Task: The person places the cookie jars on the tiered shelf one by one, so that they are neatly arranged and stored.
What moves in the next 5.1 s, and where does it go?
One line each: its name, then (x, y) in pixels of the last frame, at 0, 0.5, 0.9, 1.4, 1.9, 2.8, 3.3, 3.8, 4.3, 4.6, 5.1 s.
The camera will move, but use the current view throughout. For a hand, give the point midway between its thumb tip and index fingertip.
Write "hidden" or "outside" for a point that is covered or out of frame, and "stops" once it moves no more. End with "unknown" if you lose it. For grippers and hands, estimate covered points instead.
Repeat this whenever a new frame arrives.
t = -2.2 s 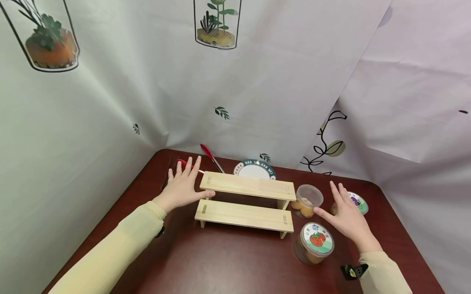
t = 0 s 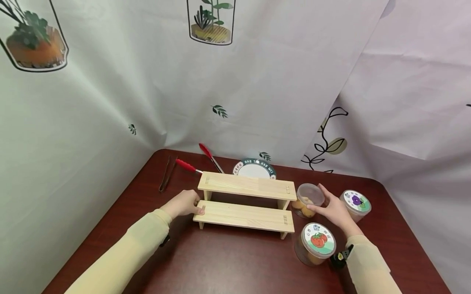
clear lidless cookie jar: (308, 200) (308, 200) (311, 199) (316, 198) (322, 192) (308, 185) (298, 185) (285, 181) (268, 177) (258, 175) (241, 175)
right hand: (314, 196) (313, 197) (317, 195) (323, 193) (329, 187) (314, 179) (303, 178) (289, 175) (270, 170) (259, 168) (242, 168)

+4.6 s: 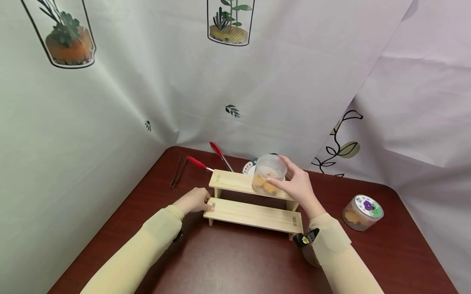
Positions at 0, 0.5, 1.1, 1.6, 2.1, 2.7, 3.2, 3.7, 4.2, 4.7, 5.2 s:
clear lidless cookie jar: (269, 175) (253, 174) (245, 171) stops
right hand: (272, 168) (254, 167) (244, 164) (243, 164) (247, 163) (267, 168) (283, 173) (305, 179) (321, 180) (341, 186) (355, 193)

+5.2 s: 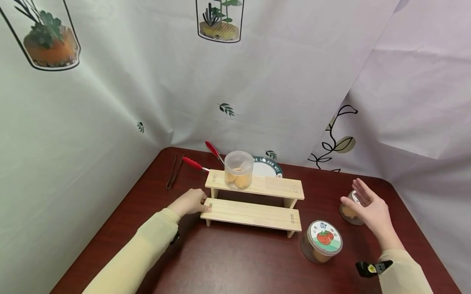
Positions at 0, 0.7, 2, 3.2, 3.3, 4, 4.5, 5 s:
cookie jar with purple grape lid: (354, 209) (354, 209) (358, 206) (358, 206) (357, 206) (353, 204) (351, 199) (346, 192)
right hand: (351, 189) (377, 200) (375, 204) (371, 205) (371, 205) (367, 203) (366, 197) (361, 189)

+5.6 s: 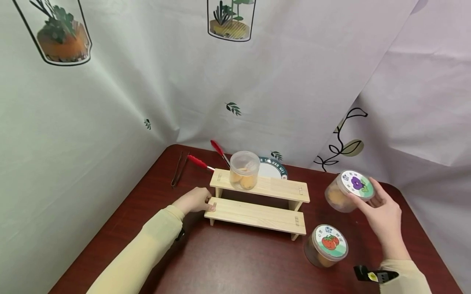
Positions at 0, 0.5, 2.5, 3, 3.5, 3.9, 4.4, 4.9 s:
cookie jar with purple grape lid: (350, 191) (338, 188) (290, 179) (288, 178) stops
right hand: (361, 188) (349, 184) (296, 173) unknown

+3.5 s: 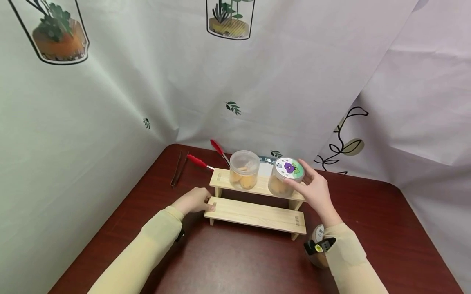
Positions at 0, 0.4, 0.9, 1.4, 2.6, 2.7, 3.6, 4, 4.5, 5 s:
cookie jar with red tomato lid: (317, 247) (317, 247) (317, 247) (317, 247) (317, 247) (317, 247) (317, 247) (317, 247) (328, 249) (329, 250)
right hand: (291, 170) (291, 170) (291, 170) (294, 172) (316, 186) (318, 188) (332, 216) (336, 230) (336, 242) (334, 243)

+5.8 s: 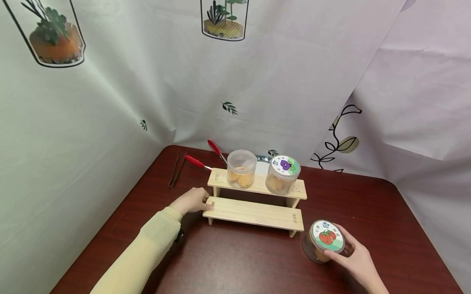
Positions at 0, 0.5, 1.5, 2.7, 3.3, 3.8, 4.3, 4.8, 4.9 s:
cookie jar with red tomato lid: (323, 241) (324, 240) (329, 227) (307, 219) (295, 217) (281, 216) (271, 212) (260, 210) (259, 209)
right hand: (329, 239) (330, 237) (338, 225) (313, 216) (300, 215) (286, 211) (275, 207) (263, 205) (261, 204)

